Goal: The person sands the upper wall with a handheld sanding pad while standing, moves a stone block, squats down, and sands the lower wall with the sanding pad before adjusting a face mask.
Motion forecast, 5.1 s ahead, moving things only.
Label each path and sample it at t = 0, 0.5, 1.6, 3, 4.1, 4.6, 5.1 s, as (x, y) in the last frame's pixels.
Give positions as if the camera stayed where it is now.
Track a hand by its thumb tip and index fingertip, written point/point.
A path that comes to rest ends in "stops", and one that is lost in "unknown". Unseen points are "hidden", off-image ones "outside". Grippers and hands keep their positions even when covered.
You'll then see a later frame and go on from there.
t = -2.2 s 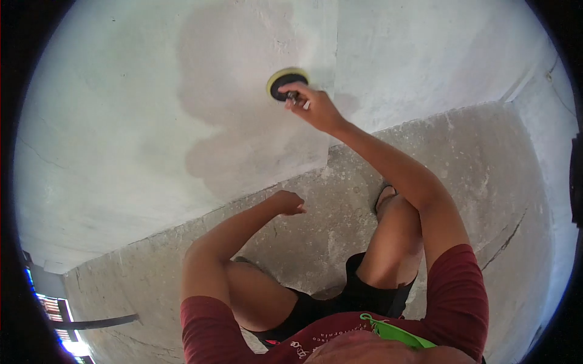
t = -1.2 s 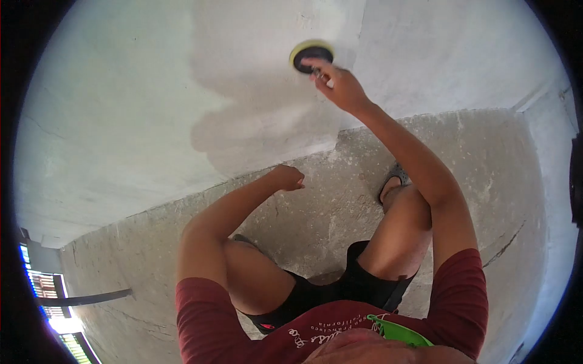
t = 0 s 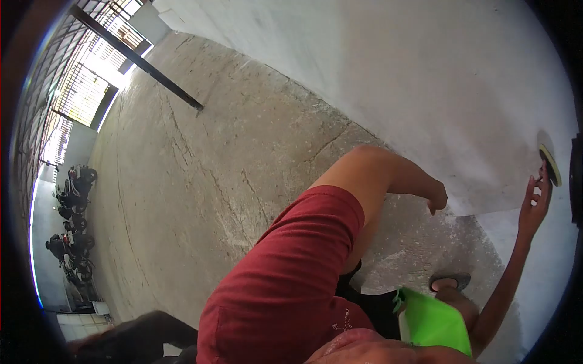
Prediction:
round black and yellow sanding pad: (548, 165) (557, 181) (559, 180) (523, 173) (509, 181) (518, 172) (511, 177)
right hand: (534, 178)/(542, 163) (538, 184)/(552, 173) (541, 186)/(552, 176) (521, 193)/(525, 179) (504, 194)/(506, 177) (510, 188)/(512, 171) (507, 192)/(507, 176)

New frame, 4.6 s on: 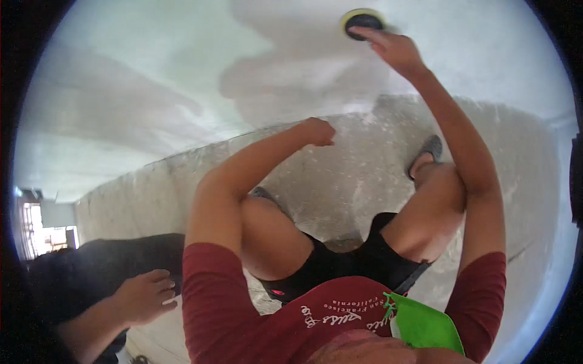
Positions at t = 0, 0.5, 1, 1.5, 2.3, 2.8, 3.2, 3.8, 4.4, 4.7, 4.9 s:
round black and yellow sanding pad: (363, 25) (362, 36) (358, 43) (355, 20) (346, 40) outside hidden hidden hidden hidden hidden
left hand: (332, 145)/(324, 138) (332, 146)/(324, 140) (331, 146)/(324, 140) (331, 146)/(323, 140) (329, 146)/(320, 141) (334, 142)/(327, 135) (320, 145)/(315, 140) (467, 216)/(470, 190) (452, 197)/(441, 175) (428, 135)/(417, 108) (438, 107)/(427, 80)
right hand: (372, 45)/(355, 31) (374, 51)/(356, 40) (367, 54)/(348, 44) (366, 43)/(350, 26) (357, 53)/(339, 41) unknown

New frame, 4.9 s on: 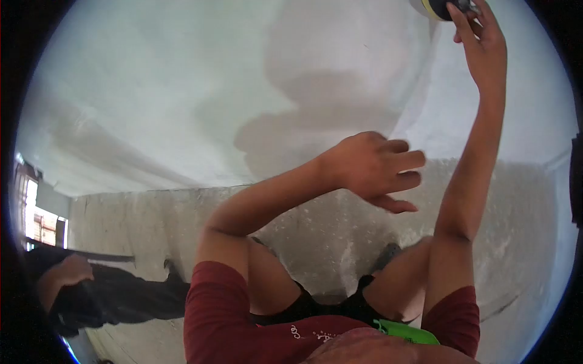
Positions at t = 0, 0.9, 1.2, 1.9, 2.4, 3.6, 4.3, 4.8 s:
round black and yellow sanding pad: (443, 7) outside outside (336, 15) (334, 53) (370, 77) hidden hidden
left hand: (410, 198)/(402, 175) (356, 38)/(357, 21) (359, 40)/(359, 17) (346, 54)/(344, 44) (336, 94)/(331, 86) (370, 118)/(375, 104) (390, 73)/(376, 3) (349, 43)/outside
right hand: (459, 9)/outside (355, 33)/(344, 10) (352, 35)/(343, 10) (349, 52)/(334, 33) (338, 87)/(335, 87) (377, 125)/(373, 104) (376, 8)/outside (338, 3)/outside

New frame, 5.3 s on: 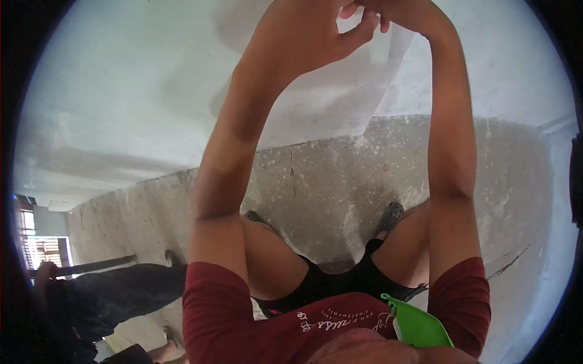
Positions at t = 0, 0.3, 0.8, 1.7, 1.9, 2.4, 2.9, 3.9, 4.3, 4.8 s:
round black and yellow sanding pad: hidden hidden (260, 22) (308, 31) (286, 33) (254, 50) (256, 53) (264, 57) (264, 58) (275, 58)
left hand: (369, 18)/outside (365, 19)/outside (310, 31)/(277, 33) (348, 69)/(328, 52) (318, 74)/(309, 61) (437, 218)/(457, 209) (460, 250)/(461, 267) (482, 253)/(486, 264) (481, 261)/(486, 255) (460, 259)/(468, 244)
right hand: outside outside (254, 33)/(253, 31) (319, 75)/(302, 55) (281, 80)/(266, 69) (258, 100)/(250, 89) (260, 102)/(253, 95) (268, 94)/(269, 92) (266, 92)/(266, 89) (282, 104)/(280, 103)

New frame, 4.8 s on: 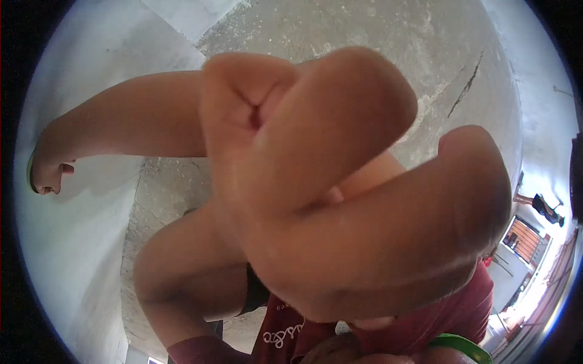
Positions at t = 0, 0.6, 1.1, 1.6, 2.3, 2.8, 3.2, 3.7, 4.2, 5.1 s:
left hand: (391, 247)/(402, 200) (391, 238)/(402, 172) unknown
right hand: (70, 180)/(72, 177) (58, 186)/(59, 182) (53, 182)/(54, 173) unknown

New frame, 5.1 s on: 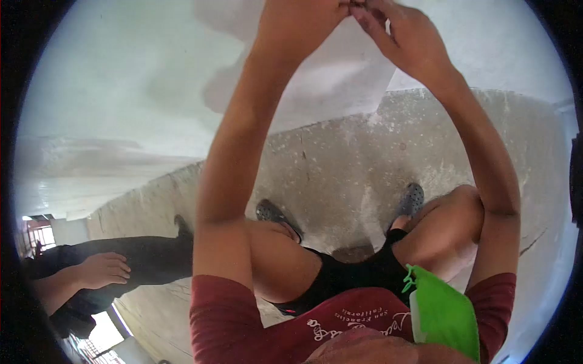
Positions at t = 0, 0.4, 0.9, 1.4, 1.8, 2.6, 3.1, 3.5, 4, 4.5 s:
round black and yellow sanding pad: (358, 3) outside (372, 7) (366, 4) (362, 52) (352, 53) (344, 83) (326, 81) (319, 79) (352, 84)
left hand: (355, 0)/outside (369, 26)/(370, 13) (360, 50)/(371, 19) (359, 55)/(366, 11) (352, 92)/(364, 57) (353, 67)/(362, 18) (337, 54)/outside (284, 46)/outside (296, 40)/outside (414, 115)/(420, 20)
right hand: (360, 15)/(376, 13) (370, 24)/(375, 41) (371, 20)/(367, 47) (364, 19)/(357, 42) (357, 62)/(357, 78) (349, 67)/(355, 82) (339, 92)/(346, 102) (323, 92)/(332, 104) (319, 91)/(324, 102) (363, 100)/(369, 106)

